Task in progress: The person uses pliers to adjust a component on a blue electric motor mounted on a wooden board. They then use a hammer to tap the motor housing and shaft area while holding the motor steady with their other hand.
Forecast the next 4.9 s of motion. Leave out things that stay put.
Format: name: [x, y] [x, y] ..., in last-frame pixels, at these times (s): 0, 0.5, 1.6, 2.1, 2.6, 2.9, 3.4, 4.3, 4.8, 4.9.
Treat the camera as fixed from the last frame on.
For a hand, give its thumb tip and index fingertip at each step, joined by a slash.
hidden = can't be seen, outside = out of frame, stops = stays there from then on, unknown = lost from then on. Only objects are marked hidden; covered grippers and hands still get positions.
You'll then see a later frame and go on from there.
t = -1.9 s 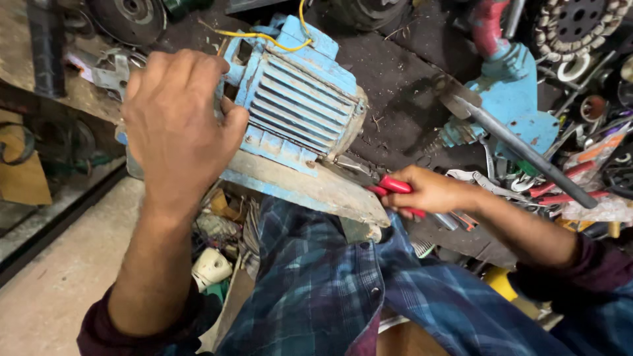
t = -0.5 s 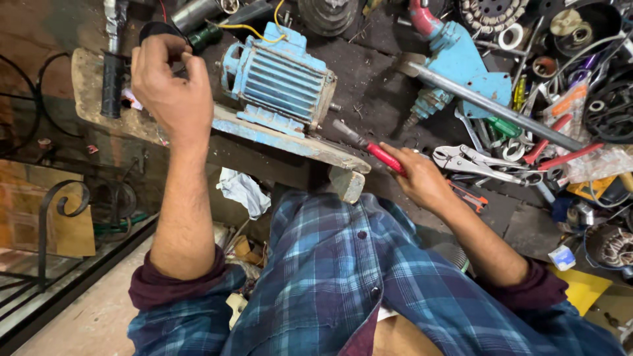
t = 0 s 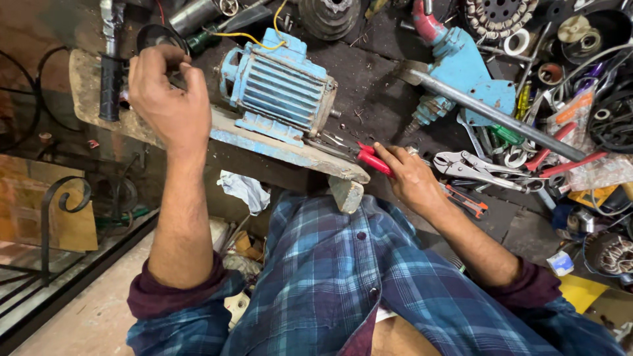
red-handled pliers: [360, 154] [359, 154] [356, 156] [358, 157] [359, 157] [371, 148] [356, 153] [380, 129] [374, 154] [369, 154]
left hand: [180, 70]/[181, 64] [182, 71]/[182, 62] [183, 72]/[183, 64] [193, 72]/[189, 63] [186, 70]/[181, 59] [184, 72]/[181, 63] [183, 73]/[181, 61] [196, 50]/[185, 38] [209, 75]/[199, 57] [208, 75]/[198, 56]
right hand: [392, 172]/[378, 143] [391, 176]/[376, 145] [381, 179]/[371, 155] [372, 174]/[382, 187] [387, 171]/[384, 183] [392, 167]/[382, 140] [380, 174]/[373, 146] [384, 141]/[383, 121] [388, 159]/[398, 178] [387, 160]/[395, 183]

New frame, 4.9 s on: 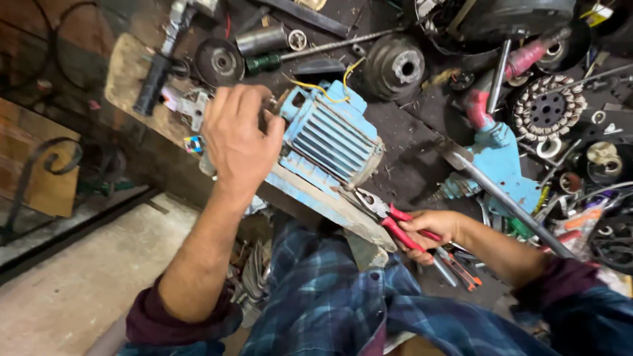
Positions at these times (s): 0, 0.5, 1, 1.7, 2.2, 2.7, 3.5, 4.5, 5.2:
left hand: [268, 115]/[265, 98] [260, 114]/[261, 105] [258, 114]/[259, 107] [261, 115]/[262, 100] [256, 116]/[257, 103] [252, 115]/[252, 102] [259, 121]/[261, 109] [258, 117]/[257, 106] [261, 124]/[264, 111]
right hand: [402, 224]/[403, 248] [392, 234]/[391, 204] [397, 242]/[399, 205] [394, 246]/[398, 250] [399, 239]/[392, 207] [394, 244]/[399, 204] [397, 231]/[398, 218] [395, 241]/[395, 201] [381, 231]/[390, 217]

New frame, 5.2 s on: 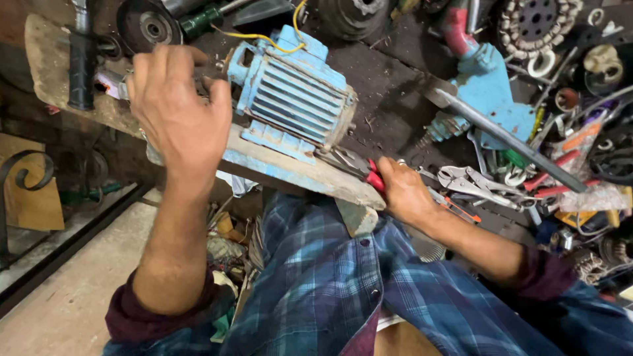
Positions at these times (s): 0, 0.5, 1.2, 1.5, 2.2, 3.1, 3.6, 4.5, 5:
red-handled pliers: [366, 170] [368, 168] [366, 172] [367, 172] [349, 157] [411, 169] [377, 182] [367, 169] [362, 169]
right hand: [373, 186]/[380, 169] [379, 190]/[380, 153] [379, 192]/[368, 168] [380, 194]/[372, 177] [357, 166]/[356, 180] [398, 217]/[394, 208] [396, 210]/[397, 186] [397, 203]/[408, 171] [387, 195]/[394, 179]

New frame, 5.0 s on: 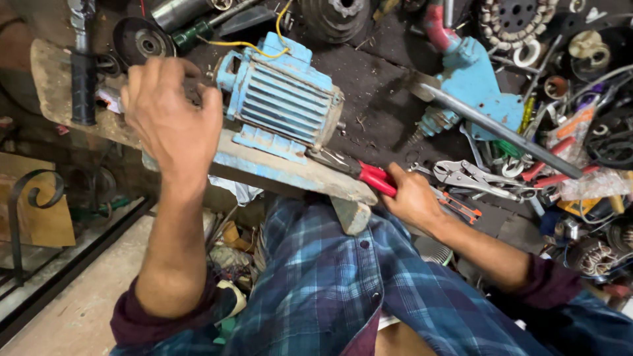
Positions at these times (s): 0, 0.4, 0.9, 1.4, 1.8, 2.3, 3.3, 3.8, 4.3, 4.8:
left hand: [195, 95]/[193, 83] [197, 93]/[188, 72] [188, 88]/[177, 76] [184, 95]/[177, 80] [194, 96]/[187, 80] [196, 98]/[190, 82] [203, 99]/[187, 79] [194, 98]/[181, 82] [172, 92]/[170, 87] [175, 97]/[175, 93]
right hand: [384, 194]/[390, 177] [390, 193]/[388, 202] [391, 196]/[389, 160] [391, 192]/[388, 159] [391, 196]/[385, 158] [385, 194]/[384, 159] [378, 195]/[376, 194] [384, 200]/[373, 193] [384, 197]/[380, 163] [387, 194]/[379, 160]

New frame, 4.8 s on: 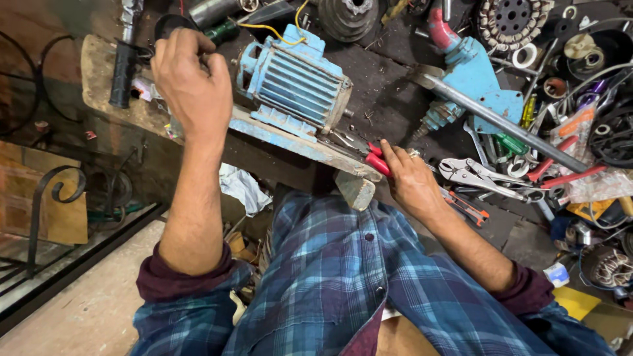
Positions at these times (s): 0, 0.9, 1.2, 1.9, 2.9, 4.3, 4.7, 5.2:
red-handled pliers: [366, 151] [372, 165] [372, 163] [371, 155] [365, 159] stops
left hand: [206, 59]/[207, 54] [220, 65]/[217, 55] [224, 63]/[220, 52] [221, 73]/[217, 54] [222, 68]/[215, 51] [218, 66]/[210, 47] [218, 67]/[212, 49] [219, 69]/[213, 52]
right hand: [393, 176]/[386, 140] [396, 185]/[389, 157] [397, 186]/[388, 156] [394, 168]/[384, 184] [383, 183]/[379, 150] [382, 179]/[377, 140] [382, 182]/[376, 144] [382, 184]/[377, 146]

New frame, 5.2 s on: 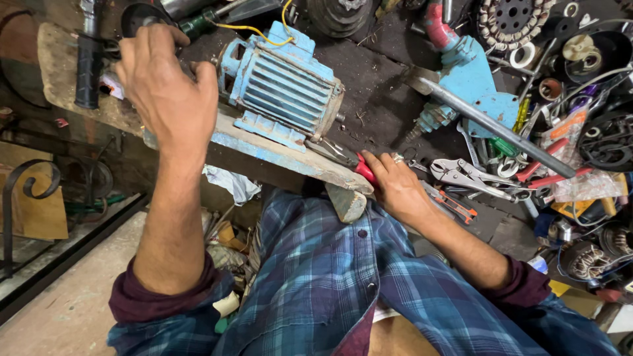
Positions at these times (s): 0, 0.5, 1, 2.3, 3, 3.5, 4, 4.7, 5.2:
red-handled pliers: [356, 163] [360, 161] [363, 159] [360, 167] [362, 162] [354, 160] [359, 167] [382, 148] [390, 153]
left hand: [190, 74]/[182, 56] [197, 74]/[186, 49] [197, 66]/[184, 47] [191, 67]/[179, 45] [194, 72]/[180, 49] [191, 72]/[177, 49] [190, 75]/[180, 50] [180, 68]/[168, 49] [204, 124]/[175, 115]
right hand: [371, 189]/[367, 151] [371, 177]/[376, 186] [375, 181]/[374, 163] [372, 184]/[375, 169] [374, 183]/[368, 163] [365, 182]/[367, 152] [375, 185]/[370, 167] [394, 173]/[392, 148] [392, 181]/[405, 152]

